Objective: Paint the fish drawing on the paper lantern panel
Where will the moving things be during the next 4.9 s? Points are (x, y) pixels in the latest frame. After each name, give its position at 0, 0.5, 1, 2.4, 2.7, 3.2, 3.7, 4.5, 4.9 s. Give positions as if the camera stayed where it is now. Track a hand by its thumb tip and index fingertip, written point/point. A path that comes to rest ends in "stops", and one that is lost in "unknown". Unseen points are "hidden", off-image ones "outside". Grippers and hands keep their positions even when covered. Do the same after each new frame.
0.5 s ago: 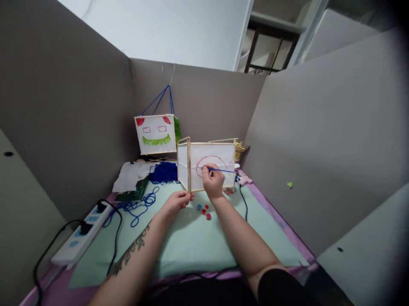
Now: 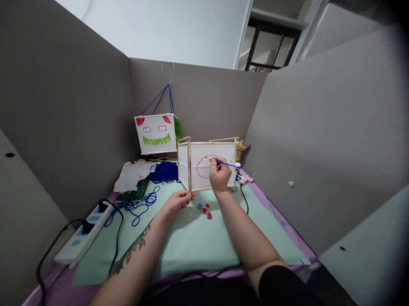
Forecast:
blue paintbrush: (226, 164) (221, 170) (224, 164) (220, 170) (220, 175) (229, 179) (257, 182) (238, 201) (233, 202)
right hand: (214, 160)/(211, 159) (208, 167)/(204, 167) (212, 161)/(209, 160) (207, 169)/(204, 170) (206, 173)/(203, 173) (216, 178)/(214, 179) (240, 182)/(237, 184) (230, 203)/(225, 208) (225, 204)/(220, 207)

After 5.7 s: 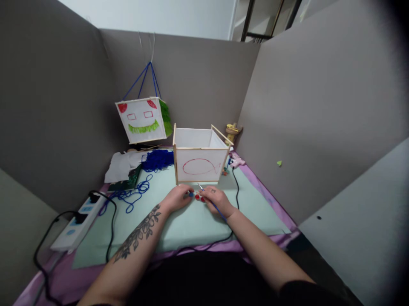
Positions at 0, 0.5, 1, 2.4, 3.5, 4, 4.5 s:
paper lantern with red fish drawing: (200, 156) (200, 156) (200, 156) (200, 156) (199, 154) (189, 150) (188, 150)
blue paintbrush: (213, 204) (215, 207) (210, 209) (206, 202) (244, 193) (229, 173) (225, 174)
left hand: (191, 197)/(194, 194) (191, 199)/(194, 196) (191, 198)/(193, 195) (191, 198)/(192, 195) (178, 181)/(177, 184) (170, 173)/(168, 174) (167, 171)/(166, 172)
right hand: (205, 198)/(198, 196) (203, 198)/(198, 197) (200, 203)/(194, 198) (202, 197)/(201, 198) (241, 183)/(235, 177) (225, 170)/(224, 169) (223, 173)/(223, 173)

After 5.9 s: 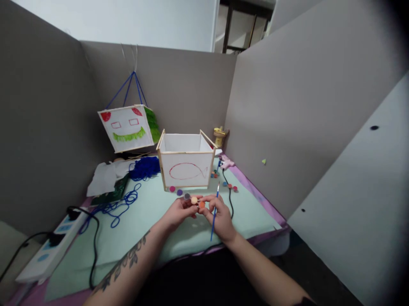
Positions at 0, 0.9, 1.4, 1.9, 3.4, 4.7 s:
blue paintbrush: (215, 212) (216, 186) (216, 178) (224, 176) (208, 210) (198, 204)
long paint pot strip, five colours: (187, 197) (200, 198) stops
short paint pot strip, black, peach and orange: hidden (217, 174) (214, 175) (219, 171) (177, 204) (188, 198)
left hand: (200, 208)/(203, 198) (195, 206)/(195, 205) (194, 206)/(195, 207) (193, 206)/(195, 206) (194, 203)/(197, 197) (193, 201)/(191, 209)

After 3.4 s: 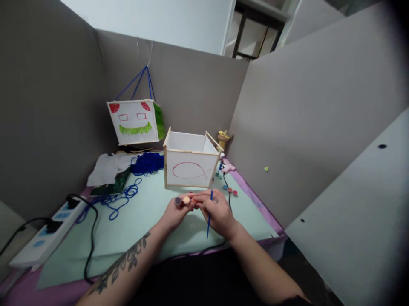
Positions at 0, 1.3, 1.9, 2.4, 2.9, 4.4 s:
blue paintbrush: (210, 211) (198, 204) (200, 203) (208, 206) (221, 207) (244, 222)
short paint pot strip, black, peach and orange: (186, 201) (192, 197) (191, 197) (194, 202) (198, 207) (195, 209)
left hand: (196, 202)/(198, 197) (194, 200)/(190, 209) (192, 201)/(192, 207) (198, 204)/(196, 198) (199, 212)/(195, 204) (196, 211)/(195, 204)
right hand: (201, 205)/(196, 207) (192, 200)/(193, 205) (194, 200)/(195, 205) (201, 198)/(204, 205) (208, 199)/(217, 206) (238, 224)/(216, 207)

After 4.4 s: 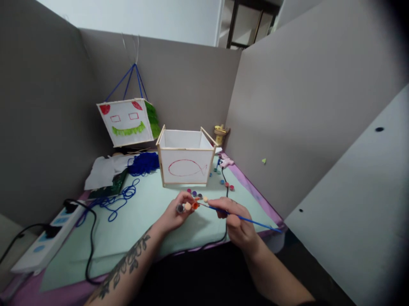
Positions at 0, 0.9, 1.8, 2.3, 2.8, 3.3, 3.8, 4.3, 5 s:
blue paintbrush: (238, 217) (215, 207) (222, 201) (218, 207) (220, 205) (222, 208) (218, 207) (218, 202) (219, 198)
right hand: (232, 219)/(211, 204) (203, 208)/(199, 205) (207, 202)/(206, 203) (206, 207)/(202, 207) (206, 206)/(202, 207) (208, 207)/(204, 208) (206, 207)/(202, 207) (203, 204)/(204, 207) (207, 196)/(210, 204)

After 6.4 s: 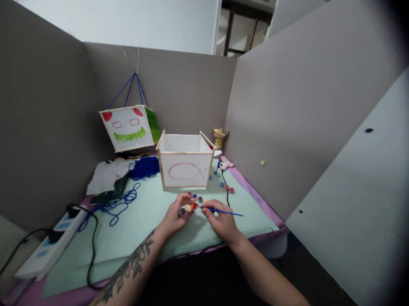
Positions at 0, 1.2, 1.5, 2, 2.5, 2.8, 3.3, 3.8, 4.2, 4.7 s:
blue paintbrush: (220, 211) (219, 199) (222, 200) (221, 206) (219, 213) (223, 214) (219, 208) (220, 207) (220, 213) (221, 215)
right hand: (204, 208)/(202, 208) (208, 199)/(208, 204) (210, 198)/(210, 203) (207, 206)/(205, 206) (206, 211)/(203, 213) (208, 210)/(205, 213) (205, 207)/(204, 211) (205, 207)/(205, 208) (208, 210)/(203, 211) (211, 213)/(205, 215)

